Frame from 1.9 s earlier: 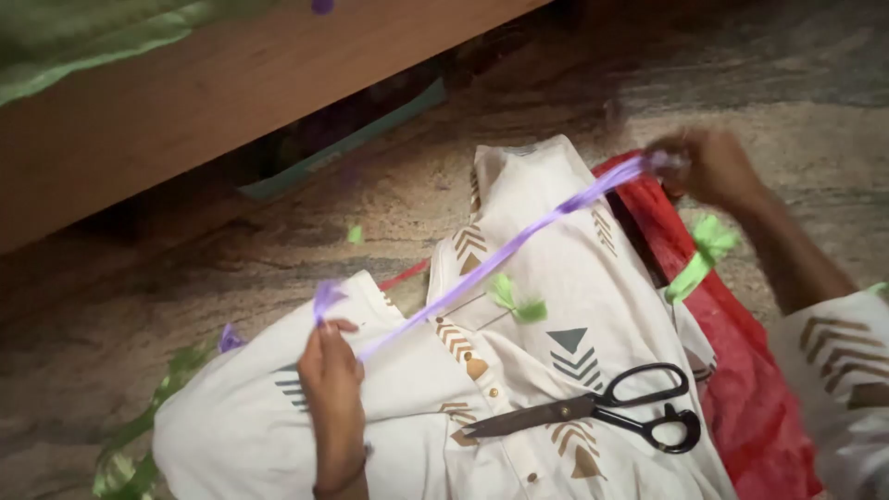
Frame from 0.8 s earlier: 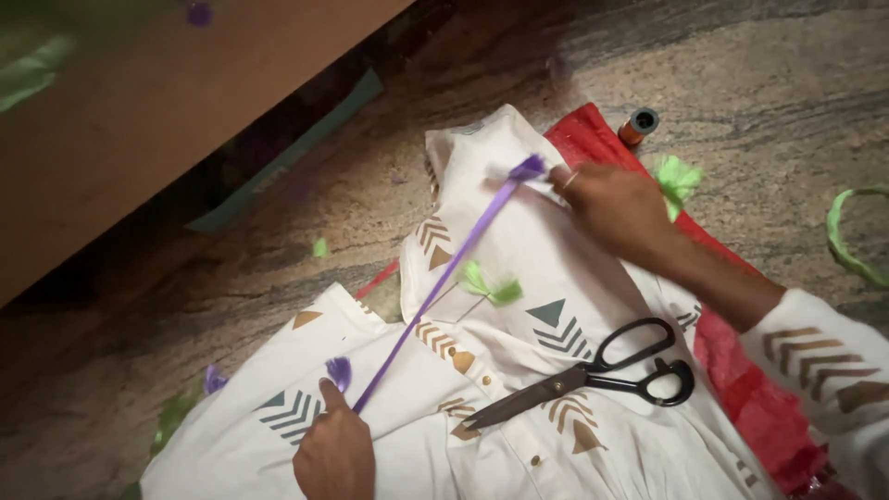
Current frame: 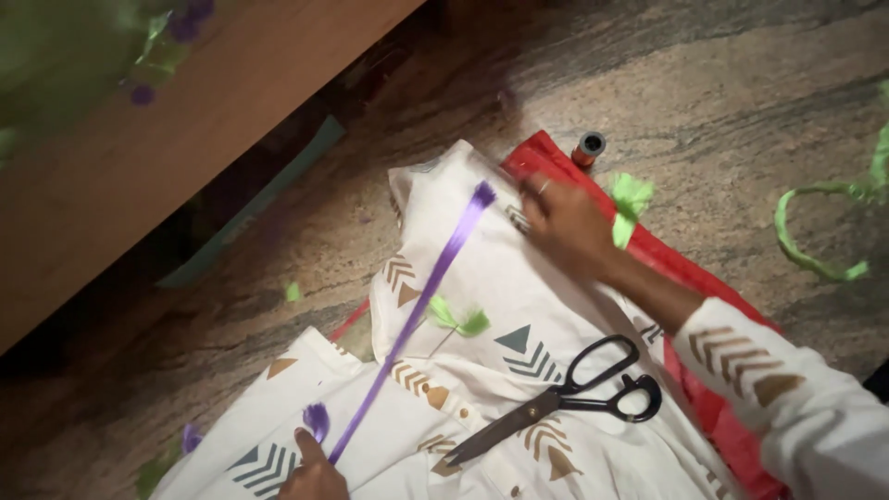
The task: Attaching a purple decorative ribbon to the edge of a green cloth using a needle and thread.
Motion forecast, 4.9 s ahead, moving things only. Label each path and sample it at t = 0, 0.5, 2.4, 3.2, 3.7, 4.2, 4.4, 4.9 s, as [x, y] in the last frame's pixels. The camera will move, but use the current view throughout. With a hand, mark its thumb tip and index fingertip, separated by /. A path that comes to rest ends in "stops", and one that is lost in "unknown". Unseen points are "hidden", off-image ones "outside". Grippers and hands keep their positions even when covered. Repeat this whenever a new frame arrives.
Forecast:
purple silky ribbon: [408, 326] [406, 328] hidden hidden [384, 343] [329, 362] [362, 311] [335, 352]
black-handled scissors: [550, 399] [550, 399] [575, 321] [567, 271] [555, 399] [538, 401] stops
silver comb: [511, 185] [510, 202] [541, 175] stops
right hand: [532, 190]/[537, 197] [522, 223]/[519, 214] [600, 374]/[622, 359] [589, 309]/[606, 311] [609, 433]/[606, 391] [379, 360]/[371, 347] [303, 396]/[274, 384] [360, 353]/[358, 361]

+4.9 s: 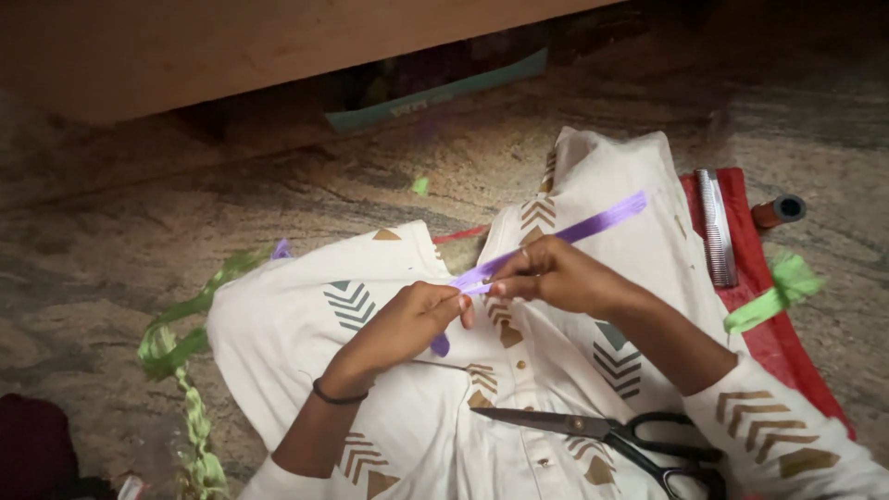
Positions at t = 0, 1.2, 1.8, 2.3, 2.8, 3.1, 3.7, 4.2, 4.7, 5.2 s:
purple silky ribbon: [483, 275] [415, 281] [355, 304] [384, 289] [347, 286] [337, 282] [352, 274] [339, 279] [320, 303] [320, 303]
left hand: [466, 300]/[464, 329] [217, 219]/[238, 241] [94, 319]/[113, 327] [258, 282]/[203, 267] [513, 221]/[511, 222] [493, 237]/[481, 231] [490, 257]/[490, 242] [473, 234]/[472, 223] [451, 227]/[458, 221] [451, 228]/[459, 223]
right hand: [500, 288]/[492, 293] [477, 285]/[467, 290] [569, 252]/[558, 252] [540, 237]/[534, 234] [512, 243]/[504, 245] [497, 250]/[491, 251] [512, 246]/[503, 243] [514, 272]/[515, 266] [497, 255]/[499, 251] [492, 229]/[495, 233]

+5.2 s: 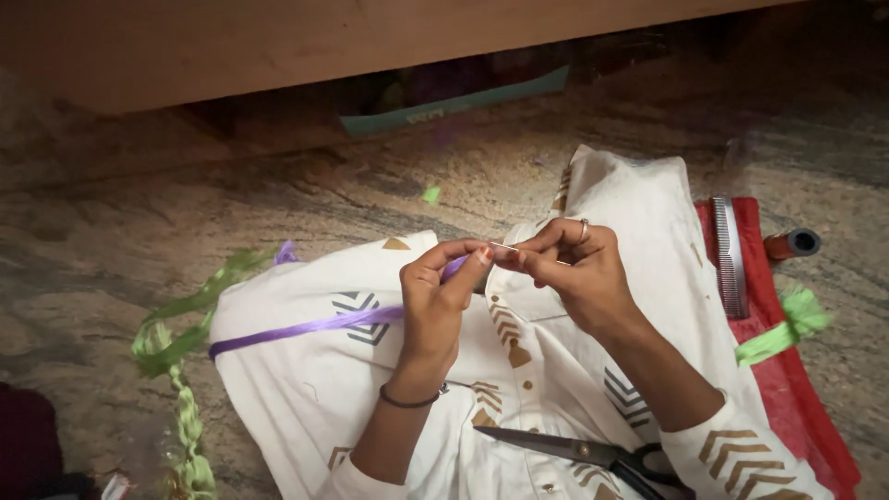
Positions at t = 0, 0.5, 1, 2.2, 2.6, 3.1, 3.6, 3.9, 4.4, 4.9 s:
sewing needle: [517, 250] [549, 232] [540, 250] [517, 251] [510, 250] [508, 255] [511, 285] [505, 279] [510, 276] [518, 262]
left hand: [482, 252]/[489, 247] [485, 253]/[490, 248] [489, 258]/[494, 251] [493, 257]/[496, 249] [484, 247]/[490, 244] [480, 248]/[492, 249] [493, 250]/[499, 250] [487, 248]/[489, 255] [458, 215]/[503, 231] [494, 250]/[506, 236]
right hand: [523, 254]/[525, 259] [536, 237]/[540, 232] [532, 252]/[533, 249] [533, 249]/[532, 254] [525, 248]/[523, 256] [519, 258]/[516, 263] [510, 261]/[503, 238] [515, 253]/[513, 245] [521, 247]/[515, 246] [530, 254]/[522, 237]

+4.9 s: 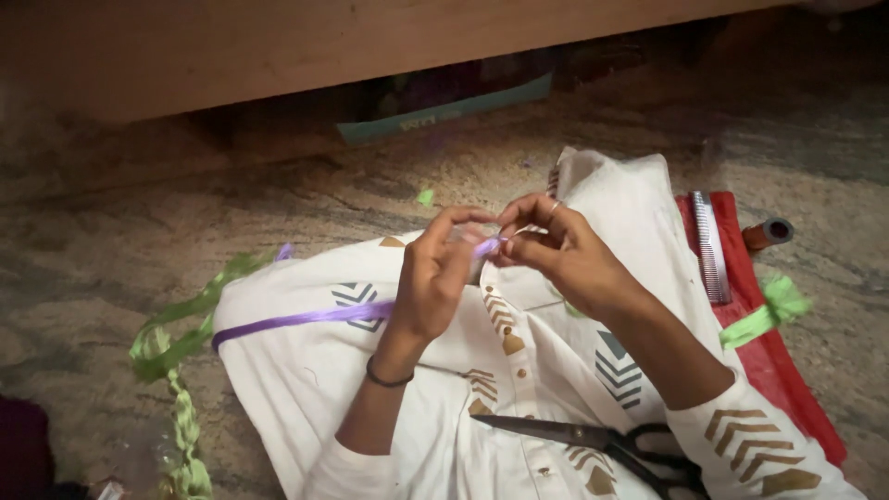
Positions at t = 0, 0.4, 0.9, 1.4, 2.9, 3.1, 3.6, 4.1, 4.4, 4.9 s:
purple silky ribbon: [350, 314] [342, 318] [340, 324] [335, 322] [334, 320] [333, 323] [328, 321] [332, 322] [336, 317] [336, 340]
sewing needle: [501, 250] hidden hidden hidden [539, 209] [547, 211] hidden hidden hidden hidden
left hand: [476, 237]/[488, 224] [445, 227]/[440, 198] [446, 238]/[441, 213] [442, 237]/[440, 211] [422, 224]/[426, 200] [432, 226]/[429, 199] [406, 226]/[427, 189] [431, 255]/[440, 209] [442, 253]/[468, 234] [441, 260]/[440, 224]
right hand: [513, 242]/[505, 226] [529, 236]/[518, 236] [478, 250]/[469, 252] [481, 251]/[474, 243] [510, 215]/[505, 207] [522, 210]/[512, 202] [473, 256]/[464, 216] [461, 287]/[460, 291] [479, 295]/[471, 306] [478, 289]/[458, 261]

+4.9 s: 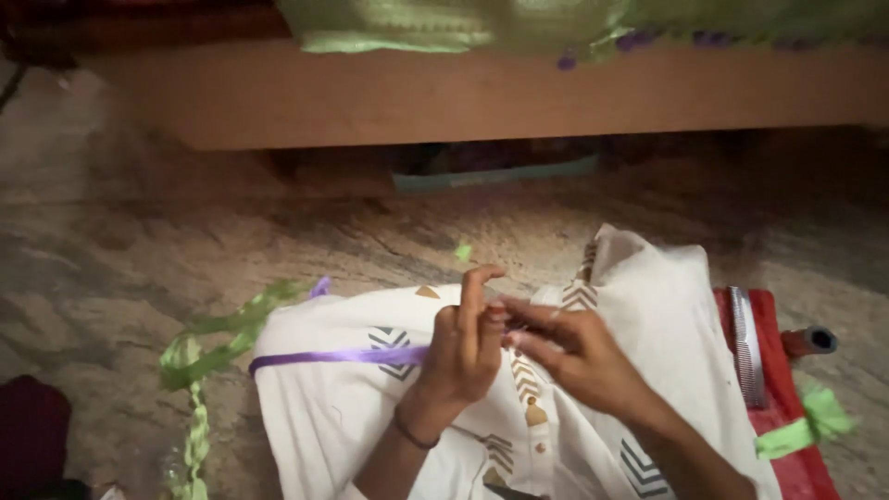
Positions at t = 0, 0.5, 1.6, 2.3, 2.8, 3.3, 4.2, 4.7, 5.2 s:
sewing needle: hidden hidden hidden [529, 282] [529, 279] [526, 279] [537, 312] [553, 303] [557, 327]
left hand: [498, 297]/[499, 263] [536, 349]/[512, 318] [517, 342]/[520, 333] [502, 285]/[508, 276] [508, 281]/[515, 274] [505, 276]/[512, 274] [515, 278]/[522, 280] [506, 248]/[519, 276] [564, 307]/[562, 276]
right hand: [520, 331]/[504, 301] [525, 367]/[511, 371] [543, 323]/[541, 325] [548, 281]/[546, 279] [552, 288]/[553, 290] [545, 289]/[547, 295] [536, 288]/[529, 268] [554, 277]/[561, 271] [570, 282]/[560, 290]

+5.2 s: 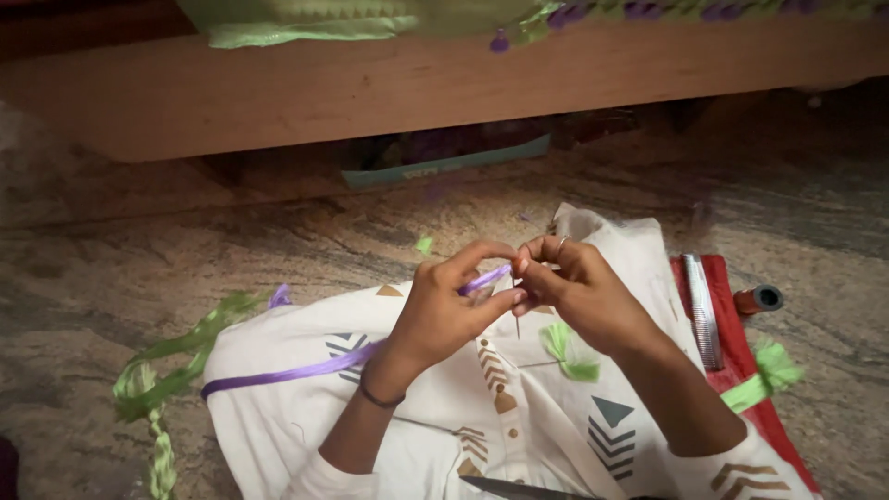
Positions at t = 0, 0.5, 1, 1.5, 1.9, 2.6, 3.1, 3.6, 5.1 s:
purple silky ribbon: [347, 361] [350, 357] [353, 354] [350, 349] [350, 345] [373, 332] [370, 322] [355, 322] [737, 139]
sewing needle: [517, 308] [515, 306] [511, 296] [538, 301] [533, 306] [525, 259] [507, 265] [485, 259] outside
left hand: [517, 288]/[513, 256] [508, 281]/[504, 264] [499, 257]/[501, 262] [538, 296]/[523, 252] [539, 305]/[518, 266] [513, 249]/[512, 254] [499, 266]/[490, 256] [465, 263]/[473, 265] [576, 265]/[586, 252]
right hand: [524, 261]/[516, 271] [528, 260]/[519, 269] [523, 266]/[515, 253] [536, 260]/[529, 266] [533, 266]/[525, 271] [536, 256]/[521, 260] [517, 270]/[508, 268] [500, 269]/[497, 257] [886, 27]/[880, 35]

